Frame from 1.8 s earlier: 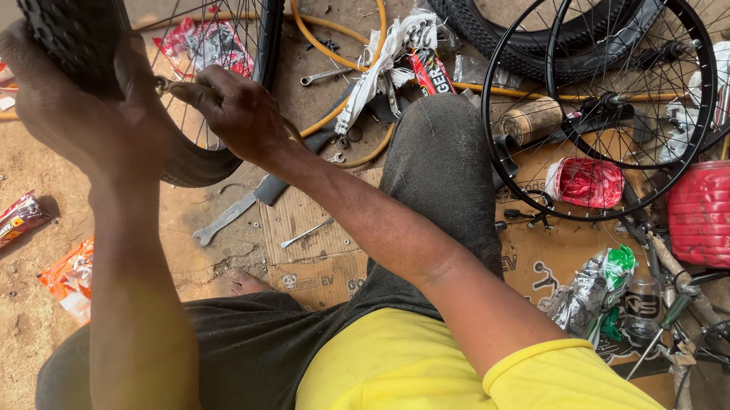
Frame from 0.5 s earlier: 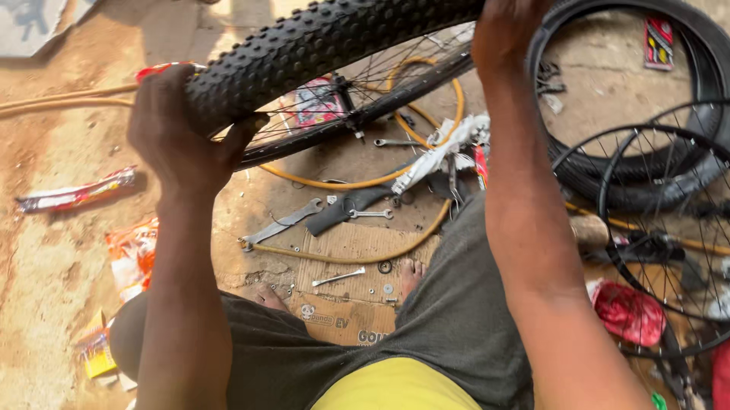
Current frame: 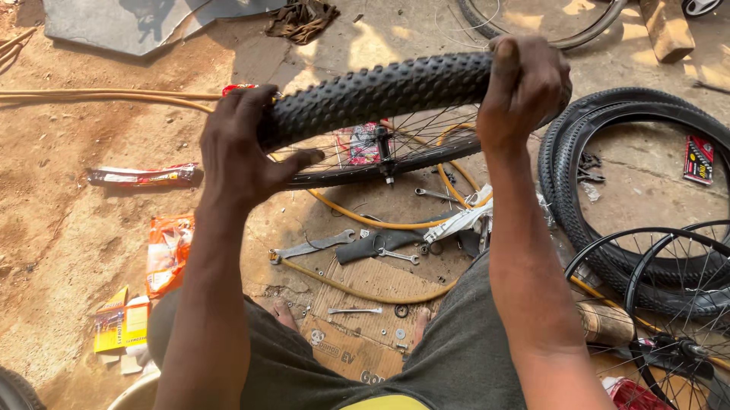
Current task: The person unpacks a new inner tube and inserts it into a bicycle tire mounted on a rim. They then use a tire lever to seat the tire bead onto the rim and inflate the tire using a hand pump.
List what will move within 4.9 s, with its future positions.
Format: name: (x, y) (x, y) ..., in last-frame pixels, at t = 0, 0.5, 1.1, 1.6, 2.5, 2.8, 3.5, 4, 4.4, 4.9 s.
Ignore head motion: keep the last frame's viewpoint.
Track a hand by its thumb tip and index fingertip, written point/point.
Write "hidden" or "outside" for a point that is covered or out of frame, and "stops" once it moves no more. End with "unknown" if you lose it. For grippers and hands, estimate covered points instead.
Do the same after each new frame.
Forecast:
spoked bicycle wheel with knobby tire: (382, 120) (425, 198) (433, 220) (429, 204) (429, 204) (429, 204) (429, 204) (429, 204) (429, 204) (418, 205)
small yellow plastic wrapper: hidden hidden outside outside outside outside (386, 187) (423, 211) (445, 188) (391, 229)
left hand: (331, 158)/(285, 97) (416, 363)/(426, 286) (539, 390)/(553, 361) outside/(574, 398) outside outside (381, 149)/(405, 156) (425, 175)/(424, 193) (420, 157)/(422, 183) (412, 178)/(379, 127)
right hand: (507, 46)/(493, 57) (627, 189)/(597, 175) (575, 252)/(573, 246) (579, 402)/(582, 398) outside outside (393, 202)/(401, 190) (449, 171)/(457, 169) (418, 203)/(419, 211) (566, 189)/(542, 165)

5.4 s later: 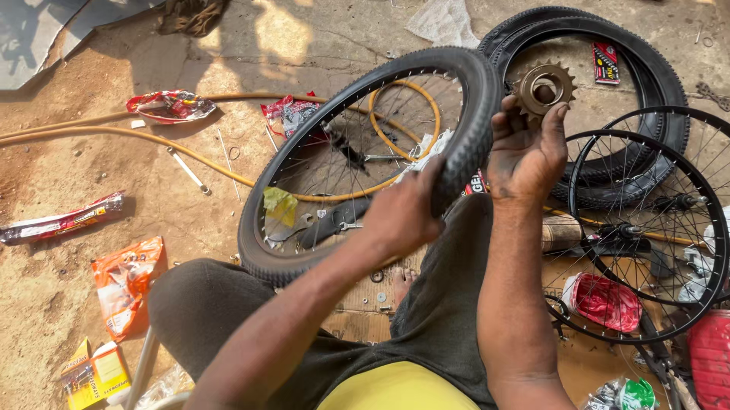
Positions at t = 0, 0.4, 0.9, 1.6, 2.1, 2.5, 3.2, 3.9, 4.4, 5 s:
spoked bicycle wheel with knobby tire: (363, 159) (290, 160) (262, 175) (316, 188) (322, 190) (317, 195) (329, 147) (322, 118) (328, 120) (325, 108)
brass-colored freewheel sprocket: (545, 90) (392, 153) (359, 174) hidden hidden hidden (371, 156) (359, 170) (349, 175) (345, 174)
left hand: (428, 220)/(431, 145) (279, 155)/(235, 41) (183, 153)/(214, 57) (263, 153)/(279, 55) (270, 158)/(283, 58) (258, 158)/(283, 58) (352, 201)/(283, 83) (328, 197)/(329, 180) (325, 186)/(315, 170) (338, 184)/(333, 173)
right hand: (567, 106)/(539, 83) (411, 146)/(403, 135) (364, 171)/(361, 160) (373, 186)/(375, 168) (400, 173)/(395, 165) (388, 171)/(383, 165) (363, 167)/(367, 145) (350, 172)/(366, 160) (359, 180)/(358, 167) (357, 180)/(353, 166)

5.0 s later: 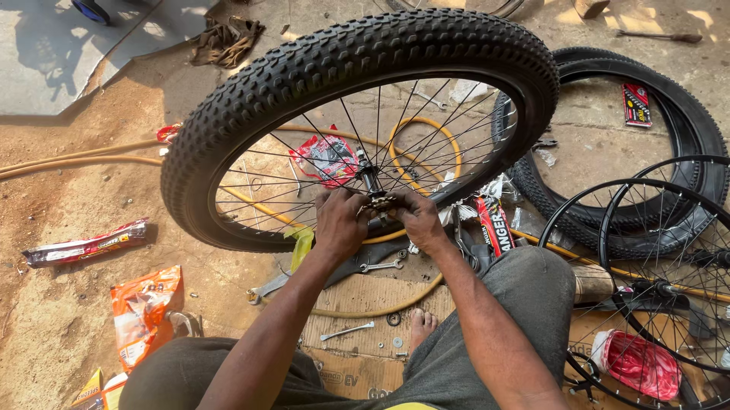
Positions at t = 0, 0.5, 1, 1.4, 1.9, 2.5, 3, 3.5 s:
spoked bicycle wheel with knobby tire: (359, 139) (361, 139) (356, 145) (351, 138) (351, 139) (350, 143) (349, 141) (343, 147)
right hand: (390, 210)/(386, 196) (394, 208)/(389, 192) (389, 211)/(384, 198) (389, 206)/(389, 193) (395, 203)/(386, 189) (393, 199)/(387, 187) (394, 202)/(378, 190) (380, 218)/(379, 209)

